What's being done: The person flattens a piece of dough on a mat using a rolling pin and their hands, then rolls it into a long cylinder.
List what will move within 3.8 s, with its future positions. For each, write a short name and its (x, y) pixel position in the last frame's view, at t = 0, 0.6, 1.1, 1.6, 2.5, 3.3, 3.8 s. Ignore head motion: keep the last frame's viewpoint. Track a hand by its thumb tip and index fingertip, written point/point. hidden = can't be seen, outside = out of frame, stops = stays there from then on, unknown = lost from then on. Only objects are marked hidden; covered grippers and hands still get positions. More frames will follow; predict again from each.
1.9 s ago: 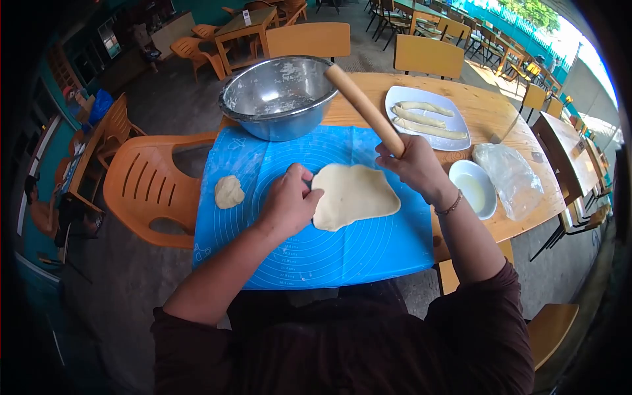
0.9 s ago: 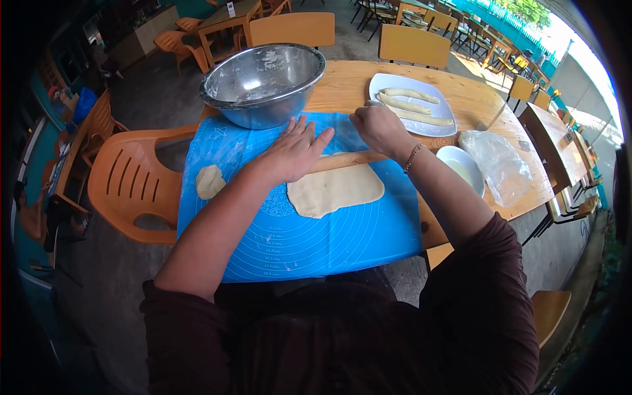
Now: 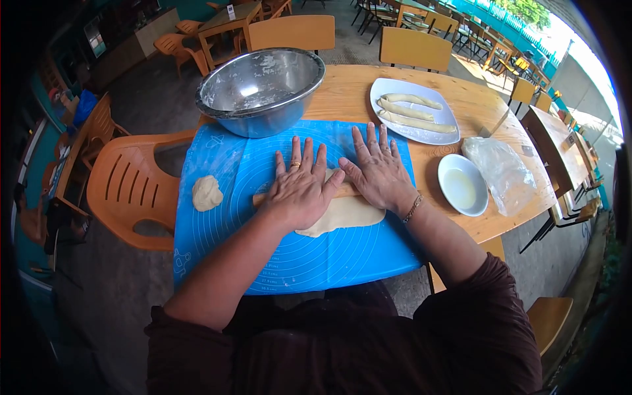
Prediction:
wooden rolling pin: (331, 192) (323, 213) (322, 229) (323, 240) (327, 264) (315, 195) (311, 171)
left hand: (340, 175)/(317, 147) (345, 227)/(321, 182) (334, 269)/(326, 217) (330, 286)/(330, 237) (307, 272)/(318, 254) (318, 182)/(293, 150) (302, 142)/(285, 144)
right hand: (340, 164)/(358, 130) (347, 205)/(368, 159) (350, 249)/(373, 197) (356, 269)/(375, 215) (389, 270)/(378, 249) (333, 172)/(350, 136) (324, 135)/(341, 110)

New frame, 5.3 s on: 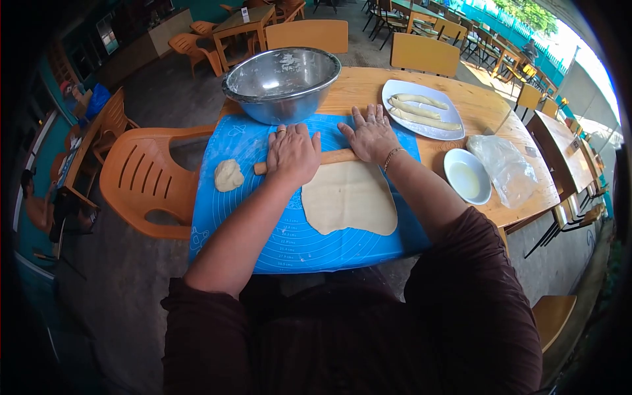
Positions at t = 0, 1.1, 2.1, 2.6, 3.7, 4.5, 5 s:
wooden rolling pin: (326, 157) (361, 134) (384, 169) (432, 101) (380, 149) (365, 155) (360, 155)
flattened dough sheet: (349, 195) (351, 193) (360, 207) (368, 223) (342, 189) stops
left hand: (319, 137)/(301, 136) (323, 166)/(322, 158) (361, 191)/(354, 188) (328, 185)/(331, 182) (316, 162)/(308, 157) (314, 165)/(306, 162) (304, 154)/(302, 153)
right hand: (340, 125)/(358, 107) (396, 150)/(397, 140) (379, 221)/(386, 206) (422, 199)/(432, 185) (391, 187)/(397, 181) (378, 188)/(386, 180) (375, 186)/(384, 179)

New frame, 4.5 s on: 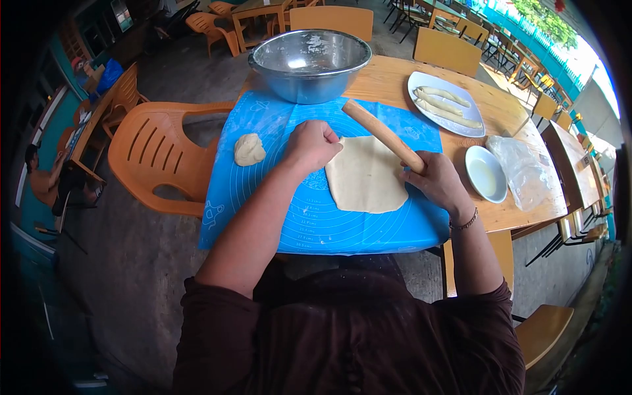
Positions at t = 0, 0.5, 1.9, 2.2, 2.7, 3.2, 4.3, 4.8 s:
wooden rolling pin: (391, 141) (386, 141) (371, 157) (364, 169) (361, 169) (358, 186) (361, 216) (354, 221)
left hand: (339, 147)/(330, 143) (330, 135)/(328, 134) (379, 133)/(367, 121) (369, 142)/(358, 131) (370, 138)/(352, 130) (358, 173)/(348, 155) (360, 192)/(340, 158) (357, 197)/(338, 157)
right hand: (402, 176)/(409, 169) (399, 173)/(408, 167) (372, 125)/(386, 101) (371, 151)/(389, 122) (370, 144)/(387, 125) (367, 171)/(385, 142) unknown

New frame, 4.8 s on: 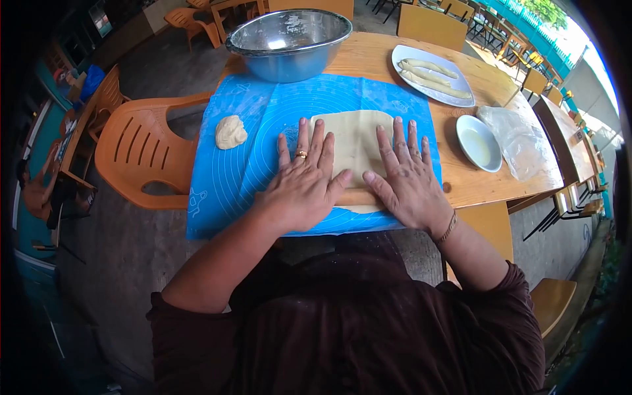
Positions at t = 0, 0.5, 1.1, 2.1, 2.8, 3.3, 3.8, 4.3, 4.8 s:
wooden rolling pin: (344, 197) (339, 222) (341, 122) (319, 160) (313, 197) (313, 213) (322, 214) (334, 154) (337, 124)
left hand: (344, 171)/(322, 132) (325, 232)/(330, 209) (312, 136)/(322, 116) (345, 131)/(328, 124) (329, 239)/(330, 187) (311, 249)/(330, 219) (309, 222)/(324, 202) (352, 165)/(333, 123) (354, 98)/(336, 92)
right hand: (366, 176)/(385, 127) (388, 234)/(395, 180) (380, 122)/(386, 124) (339, 141)/(360, 105) (348, 223)/(369, 169) (367, 246)/(369, 198) (397, 235)/(383, 211) (369, 171)/(386, 126) (368, 99)/(381, 76)

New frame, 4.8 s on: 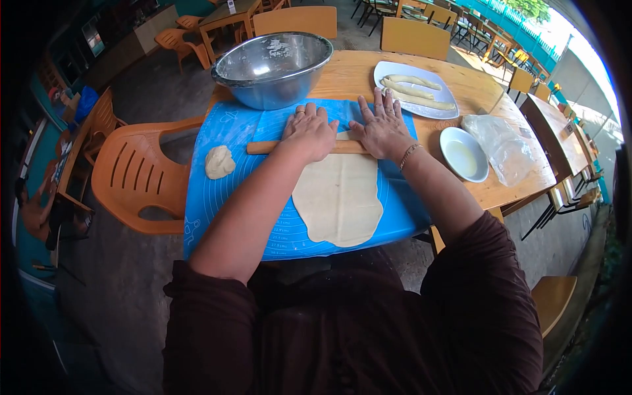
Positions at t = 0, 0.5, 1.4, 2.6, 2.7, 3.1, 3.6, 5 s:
wooden rolling pin: (322, 147) (315, 165) (322, 133) (324, 119) (322, 130) (324, 153) (325, 171) (322, 220)
left hand: (337, 121)/(320, 115) (342, 161)/(328, 134) (337, 105)/(326, 112) (325, 125)/(316, 114) (323, 137)/(315, 125) (330, 110)/(323, 112) (348, 145)/(323, 123) (331, 246)/(332, 205)
right hand: (351, 120)/(363, 96) (351, 165)/(360, 127) (340, 93)/(358, 81) (365, 124)/(359, 116) (368, 134)/(360, 125) (334, 104)/(343, 95) (336, 140)/(353, 107) (368, 229)/(367, 199)

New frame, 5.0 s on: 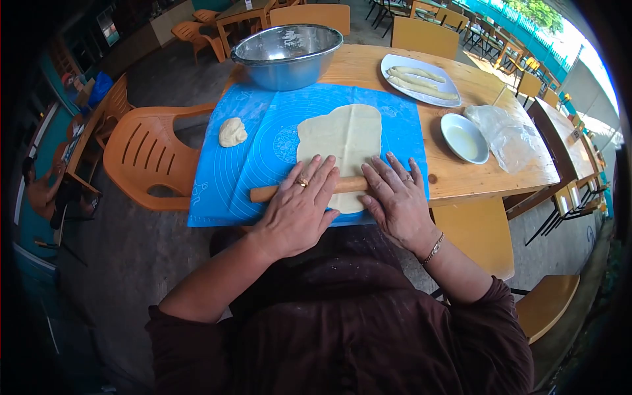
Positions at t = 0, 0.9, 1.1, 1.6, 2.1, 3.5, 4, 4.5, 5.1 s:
wooden rolling pin: (326, 187) (423, 123) (402, 113) (389, 104) (402, 98) stops
flattened dough sheet: (340, 157) (340, 157) (340, 157) (340, 157) (340, 163) (342, 157) (347, 157) (347, 158) (355, 159)
left hand: (333, 210)/(335, 169) (345, 124)/(342, 107) (369, 163)/(360, 132) (328, 125)/(315, 110) (323, 124)/(314, 118) (326, 126)/(327, 126) (339, 110)/(324, 117) (340, 151)/(329, 131) (323, 162)/(320, 152)
right hand: (369, 196)/(368, 166) (442, 169)/(445, 147) (425, 149)/(421, 127) (393, 124)/(391, 104) (364, 113)/(363, 109) (374, 99)/(375, 105) (383, 103)/(381, 109) (377, 100)/(375, 107) (408, 118)/(404, 122)

